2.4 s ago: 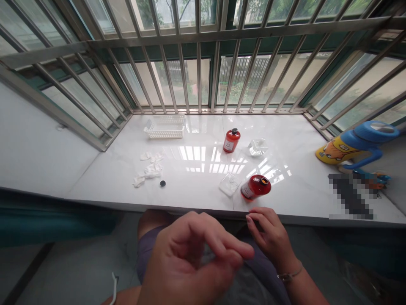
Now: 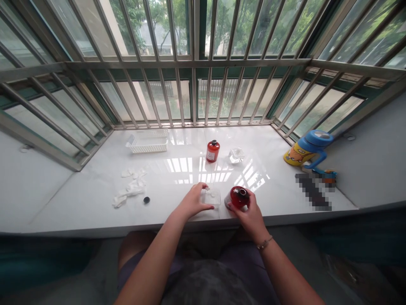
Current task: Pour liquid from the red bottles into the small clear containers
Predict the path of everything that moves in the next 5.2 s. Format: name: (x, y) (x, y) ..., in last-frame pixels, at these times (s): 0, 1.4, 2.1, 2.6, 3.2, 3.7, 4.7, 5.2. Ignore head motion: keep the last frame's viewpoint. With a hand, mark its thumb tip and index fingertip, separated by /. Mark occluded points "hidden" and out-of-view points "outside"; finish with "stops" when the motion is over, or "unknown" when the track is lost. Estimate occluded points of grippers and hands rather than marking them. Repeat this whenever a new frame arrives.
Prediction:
red bottle with white label: (237, 199) (224, 199) (226, 195) (227, 194) (227, 194) (230, 193) stops
small clear square container: (211, 199) (203, 210) stops
left hand: (214, 208)/(208, 190) (210, 222)/(201, 198) (212, 223)/(201, 200) (212, 224)/(201, 200) (212, 224)/(201, 199) (211, 222)/(201, 199) stops
right hand: (230, 203)/(241, 190) (230, 202)/(223, 190) (229, 200)/(222, 188) (229, 198)/(221, 189) (230, 198)/(222, 189) (231, 197)/(223, 188) (234, 195)/(224, 187) (234, 195)/(224, 187)

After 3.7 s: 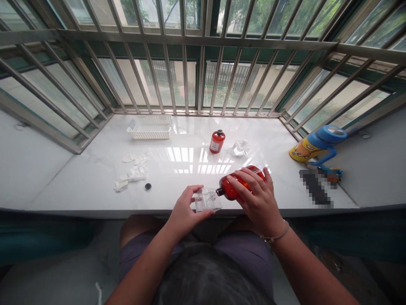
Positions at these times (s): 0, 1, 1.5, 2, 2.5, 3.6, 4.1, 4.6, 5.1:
red bottle with white label: (242, 183) (244, 182) (244, 182) (244, 181) (245, 180) (245, 178) stops

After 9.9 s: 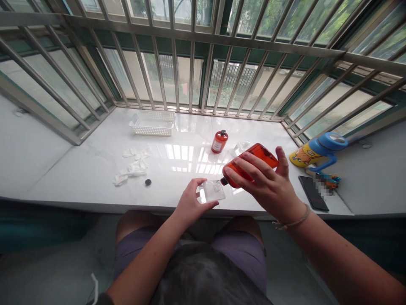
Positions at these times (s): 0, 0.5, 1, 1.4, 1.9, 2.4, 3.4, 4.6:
red bottle with white label: (251, 166) (251, 165) (251, 165) (250, 164) (251, 164) (243, 171) (222, 182) (222, 182)
small clear square container: (212, 191) (213, 190) (213, 190) (212, 190) (213, 190) (213, 191) (191, 189) (191, 188)
left hand: (217, 203)/(207, 183) (219, 202)/(208, 182) (219, 203)/(208, 182) (218, 202)/(208, 181) (219, 202)/(208, 181) (218, 204)/(207, 182) (190, 196)/(186, 178) (160, 180)/(157, 175)
right hand: (241, 175)/(228, 173) (240, 174)/(228, 172) (240, 174)/(226, 173) (241, 174)/(225, 173) (241, 175)/(224, 172) (239, 179)/(224, 173) (215, 189)/(225, 172) (225, 212)/(233, 197)

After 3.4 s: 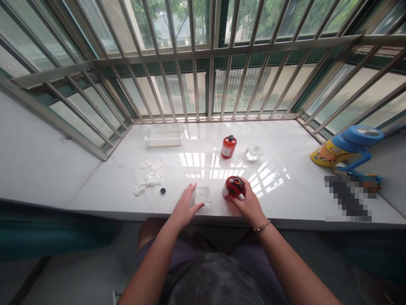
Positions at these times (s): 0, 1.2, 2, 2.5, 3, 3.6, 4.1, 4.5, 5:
red bottle with white label: (233, 188) (233, 188) (233, 186) (235, 186) (235, 187) (235, 187) (233, 185) (230, 169) (230, 164)
small black bottle cap: (163, 191) (170, 188) (247, 187) (241, 181) (240, 180) (238, 181) (236, 177) (232, 161) (232, 156)
white pump dispenser top: (152, 181) (152, 181) (152, 181) (152, 181) (152, 181) (152, 181) (152, 181) (157, 181) (162, 174)
left hand: (203, 204)/(198, 185) (173, 188)/(171, 184) (232, 194)/(229, 184) (239, 192)/(238, 174) (241, 194)/(238, 175) (240, 190)/(238, 175) (195, 190)/(195, 177) (157, 184)/(159, 178) (167, 176)/(163, 171)
right hand: (227, 195)/(237, 178) (239, 220)/(246, 204) (242, 194)/(242, 185) (239, 185)/(237, 178) (244, 190)/(249, 183) (239, 184)/(240, 187) (232, 189)/(238, 175) (228, 173)/(235, 158) (228, 168)/(235, 153)

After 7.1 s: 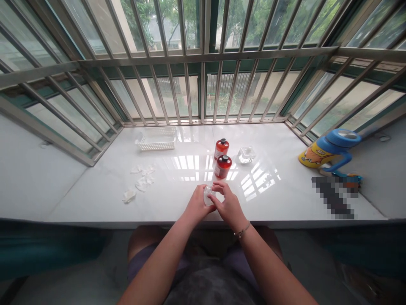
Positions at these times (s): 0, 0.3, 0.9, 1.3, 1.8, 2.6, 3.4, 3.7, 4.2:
red bottle with white label: (221, 148) (221, 148) (221, 148) (221, 148) (221, 148) (221, 148) (217, 151) (199, 154) (164, 175)
small clear square container: (209, 197) (209, 198) (209, 197) (209, 197) (212, 199) (255, 173) (263, 169) (265, 167) hidden
white pump dispenser top: (208, 191) (209, 193) (209, 193) (209, 193) (211, 195) (261, 167) hidden hidden hidden
left hand: (215, 204)/(210, 189) (216, 205)/(209, 189) (216, 205)/(208, 188) (216, 204)/(209, 190) (214, 202)/(207, 188) (195, 208)/(190, 218) (196, 210)/(192, 220) stops
right hand: (210, 195)/(214, 184) (211, 200)/(220, 190) (216, 204)/(220, 189) (211, 200)/(215, 192) (210, 197)/(216, 196) (258, 169)/(268, 170) (212, 147)/(217, 139) (194, 155)/(196, 145) (213, 138)/(217, 134)

